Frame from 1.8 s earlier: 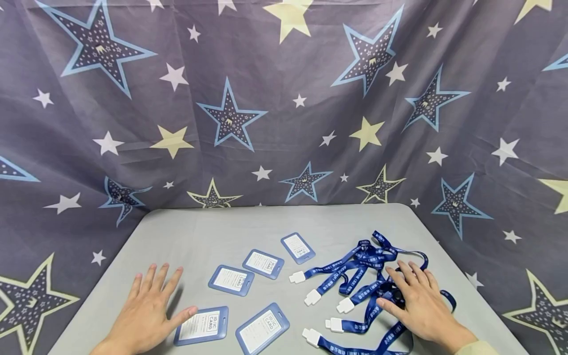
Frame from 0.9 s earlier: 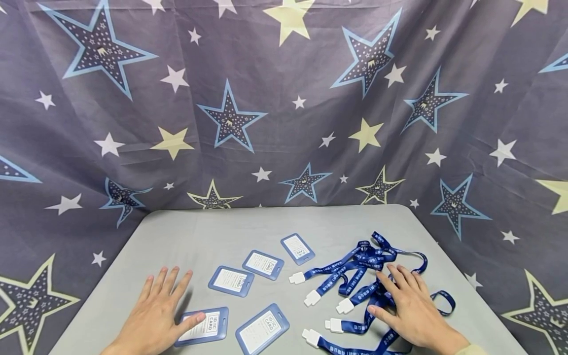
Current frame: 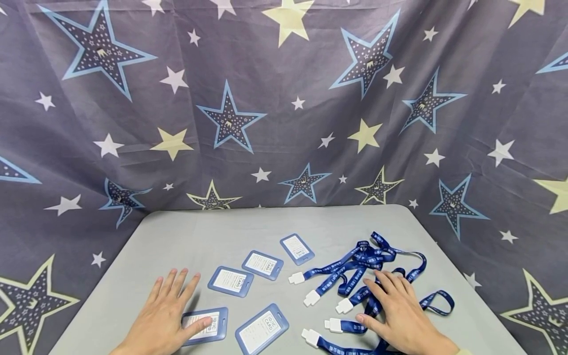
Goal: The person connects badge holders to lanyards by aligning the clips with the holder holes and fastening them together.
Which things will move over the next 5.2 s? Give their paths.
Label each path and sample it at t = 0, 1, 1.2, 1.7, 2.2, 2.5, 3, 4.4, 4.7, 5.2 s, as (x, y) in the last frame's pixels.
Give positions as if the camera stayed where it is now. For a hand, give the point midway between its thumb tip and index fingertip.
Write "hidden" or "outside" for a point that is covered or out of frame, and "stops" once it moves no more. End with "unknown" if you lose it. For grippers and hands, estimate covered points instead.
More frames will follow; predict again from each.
left hand: (199, 294) (205, 297) (206, 297) (212, 300) (215, 303) (218, 305) (222, 308) (235, 316) stops
right hand: (352, 296) (342, 302) (340, 303) (333, 306) (326, 313) (321, 319) (314, 322) (306, 334) (305, 338) (307, 340)

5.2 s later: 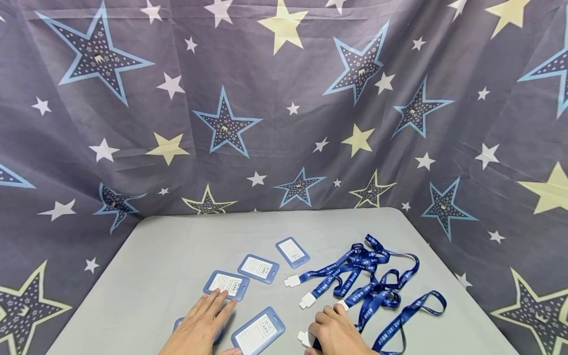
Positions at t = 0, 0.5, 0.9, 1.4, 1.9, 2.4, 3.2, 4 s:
left hand: (233, 321) (235, 323) (238, 323) (244, 328) (251, 330) (250, 335) (253, 342) (258, 345)

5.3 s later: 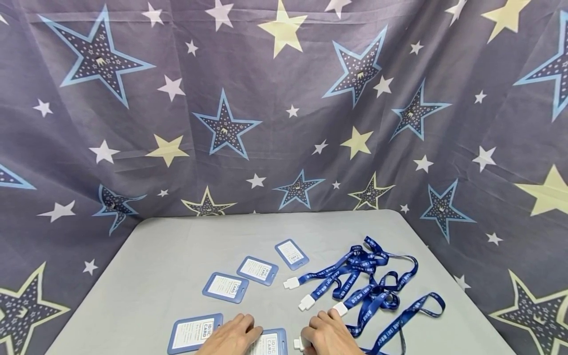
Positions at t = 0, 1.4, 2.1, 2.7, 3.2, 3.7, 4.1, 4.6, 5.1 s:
right hand: (303, 346) (298, 349) (296, 349) (291, 353) (289, 354) stops

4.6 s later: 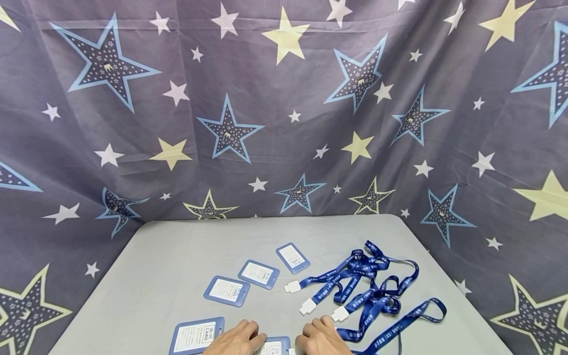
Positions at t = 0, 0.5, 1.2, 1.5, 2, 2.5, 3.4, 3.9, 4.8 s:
right hand: outside outside outside outside outside outside outside (285, 352) (292, 340)

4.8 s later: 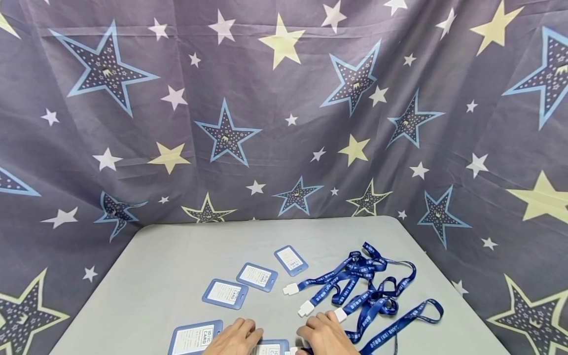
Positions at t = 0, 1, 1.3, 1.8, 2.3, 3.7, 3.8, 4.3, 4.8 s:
left hand: (260, 348) (253, 346) (251, 344) (245, 343) (239, 340) (231, 341) stops
right hand: (290, 342) (302, 327) (306, 324) (313, 321) (315, 323) (320, 337) stops

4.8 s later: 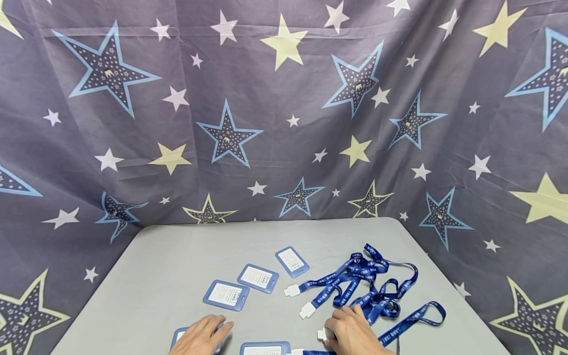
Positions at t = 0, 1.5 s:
left hand: (229, 343) (216, 341)

